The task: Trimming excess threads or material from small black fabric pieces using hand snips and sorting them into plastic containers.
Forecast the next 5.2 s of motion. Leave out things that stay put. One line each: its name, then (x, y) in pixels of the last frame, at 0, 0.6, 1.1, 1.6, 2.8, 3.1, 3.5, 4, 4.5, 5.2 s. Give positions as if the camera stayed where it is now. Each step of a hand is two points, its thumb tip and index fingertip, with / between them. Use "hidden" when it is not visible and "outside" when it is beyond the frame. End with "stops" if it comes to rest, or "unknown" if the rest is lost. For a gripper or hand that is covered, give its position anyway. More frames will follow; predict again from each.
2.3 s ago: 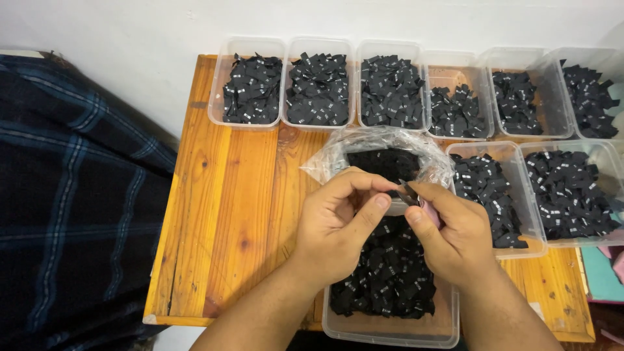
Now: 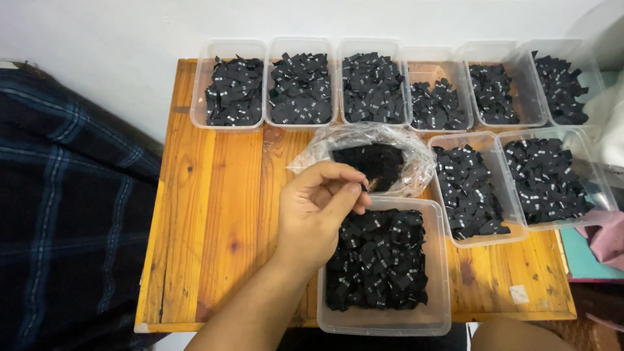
pink thread snips: hidden hidden (438, 179) (411, 197) (426, 189) (426, 187) (428, 183) (404, 182) (386, 197) (386, 197)
small black fabric label: (365, 187) (367, 189) (355, 178) (375, 191) (380, 191) (378, 190) (378, 187) (367, 183) (365, 188) (367, 188)
left hand: (357, 185)/(359, 174) (363, 190)/(360, 178) (357, 185)/(353, 178) (369, 196)/(368, 184) (371, 195)/(372, 175) (375, 196)/(375, 183) (372, 192)/(375, 180) (362, 188)/(367, 176) (361, 192)/(364, 186) (363, 195)/(362, 187)

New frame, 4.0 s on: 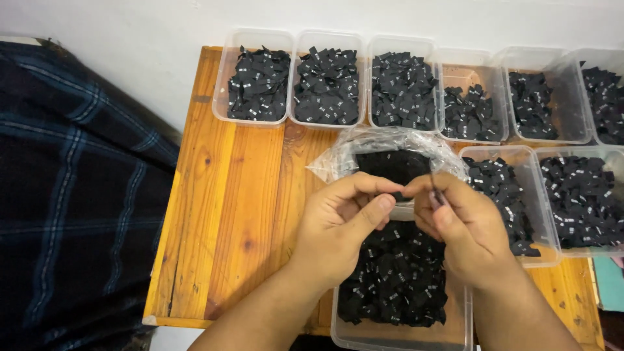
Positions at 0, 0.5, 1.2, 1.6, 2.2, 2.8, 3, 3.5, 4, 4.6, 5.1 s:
pink thread snips: (438, 198) (413, 211) (414, 211) (414, 211) (424, 200) (450, 204) (453, 205) (588, 116) (592, 128) (401, 257) (386, 252)
small black fabric label: (398, 196) (396, 202) (398, 203) (398, 202) (395, 194) (410, 198) (412, 204) hidden hidden hidden hidden
left hand: (391, 201)/(398, 189) (392, 206)/(395, 200) (393, 209)/(393, 200) (393, 210)/(392, 201) (388, 204)/(393, 192) (397, 211)/(400, 189) (406, 216)/(407, 194) (362, 176)/(365, 169) (351, 166)/(353, 171) (337, 156)/(346, 164) (338, 159)/(346, 167)
right hand: (436, 208)/(406, 194) (415, 221)/(405, 217) (414, 219)/(402, 221) (413, 219)/(402, 223) (430, 207)/(412, 208) (418, 204)/(414, 190) (420, 203)/(417, 197) (563, 119)/(576, 140) (562, 133)/(575, 120) (407, 262)/(395, 253) (394, 254)/(381, 242)

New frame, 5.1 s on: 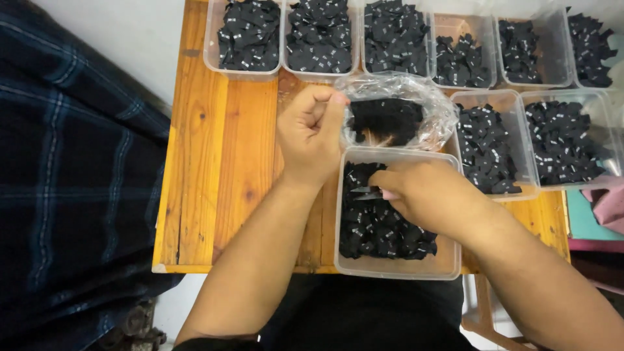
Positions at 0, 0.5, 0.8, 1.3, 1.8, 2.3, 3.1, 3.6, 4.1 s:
pink thread snips: (382, 194) (432, 180) (407, 184) (387, 188) (452, 148) (458, 150) (455, 157) stops
left hand: (337, 95)/(346, 102) (374, 126)/(384, 127) (378, 120)/(388, 121) (372, 115)/(380, 113) (413, 159)/(414, 144) (415, 153)/(416, 144) (409, 153)/(424, 142) (415, 156)/(427, 141) (404, 150)/(417, 148)
right hand: (390, 195)/(377, 186) (406, 184)/(408, 186) (410, 191)/(391, 171) (391, 192)/(385, 186) (410, 154)/(410, 149) (414, 150)/(413, 143) (418, 151)/(415, 148) (420, 150)/(417, 146) (422, 146)/(417, 145)

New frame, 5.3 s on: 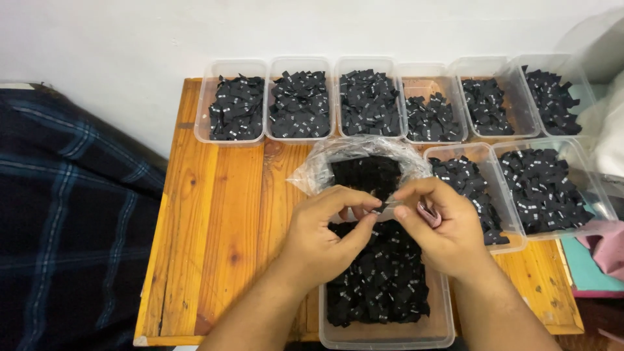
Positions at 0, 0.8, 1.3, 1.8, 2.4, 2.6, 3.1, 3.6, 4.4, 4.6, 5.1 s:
pink thread snips: (429, 213) (424, 218) (419, 227) (426, 227) (415, 207) (399, 209) (389, 218) stops
small black fabric label: (381, 207) (379, 215) (378, 212) (384, 217) (364, 201) (365, 200) (366, 205) stops
left hand: (374, 214)/(380, 207) (371, 213)/(381, 195) (375, 216)/(378, 202) (382, 222)/(380, 214) (360, 206)/(362, 201) (360, 203)/(364, 199) (363, 209)/(366, 211) stops
right hand: (397, 209)/(397, 196) (389, 218)/(388, 210) (387, 224)/(384, 216) (393, 226)/(390, 216) (417, 215)/(385, 196) (399, 220)/(380, 203) (391, 226)/(375, 219) (393, 228)/(387, 235) (392, 228)/(387, 235) (392, 228)/(392, 238) (391, 227)/(388, 234)

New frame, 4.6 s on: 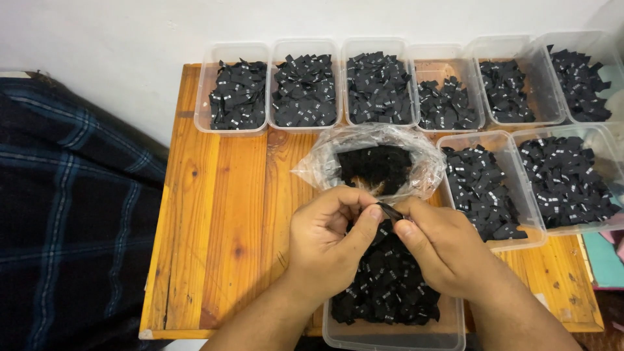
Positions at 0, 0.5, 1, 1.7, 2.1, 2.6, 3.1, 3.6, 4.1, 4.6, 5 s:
pink thread snips: (399, 215) (399, 215) (400, 214) (402, 216) (400, 215) (405, 206) (430, 215) (431, 214) (434, 216) (434, 217) (425, 214)
small black fabric label: (379, 204) (379, 203) (378, 203) (383, 208) (381, 206) (383, 202) (391, 211) (392, 209) (393, 217) (389, 214) (384, 207)
left hand: (377, 208)/(379, 212) (377, 208)/(378, 211) (376, 207)/(378, 210) (382, 212)/(382, 217) (382, 211)/(382, 216) (378, 206)/(382, 202) (394, 221)/(393, 189) (390, 216)/(388, 190) (388, 223)/(387, 192) (392, 221)/(394, 203) (383, 210)/(386, 211)
right hand: (404, 225)/(404, 235) (403, 225)/(399, 231) (404, 224)/(393, 224) (403, 226)/(398, 229) (402, 224)/(404, 234) (407, 212)/(404, 225) (400, 219)/(402, 204) (405, 214)/(406, 219) (402, 221)/(401, 212) (403, 217)/(403, 214) (408, 222)/(396, 203)

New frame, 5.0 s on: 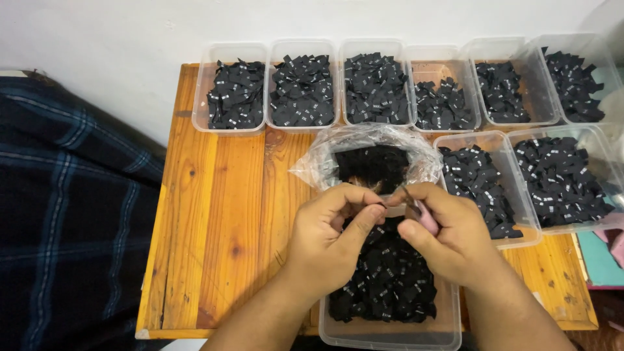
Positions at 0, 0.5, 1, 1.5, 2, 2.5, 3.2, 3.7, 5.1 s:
pink thread snips: (421, 213) (398, 211) stops
right hand: (404, 220)/(393, 201) (399, 216)/(381, 212) (397, 220)/(382, 215) (398, 221)/(382, 215) (398, 222)/(383, 218) (398, 222)/(384, 217) (398, 223)/(388, 222) stops

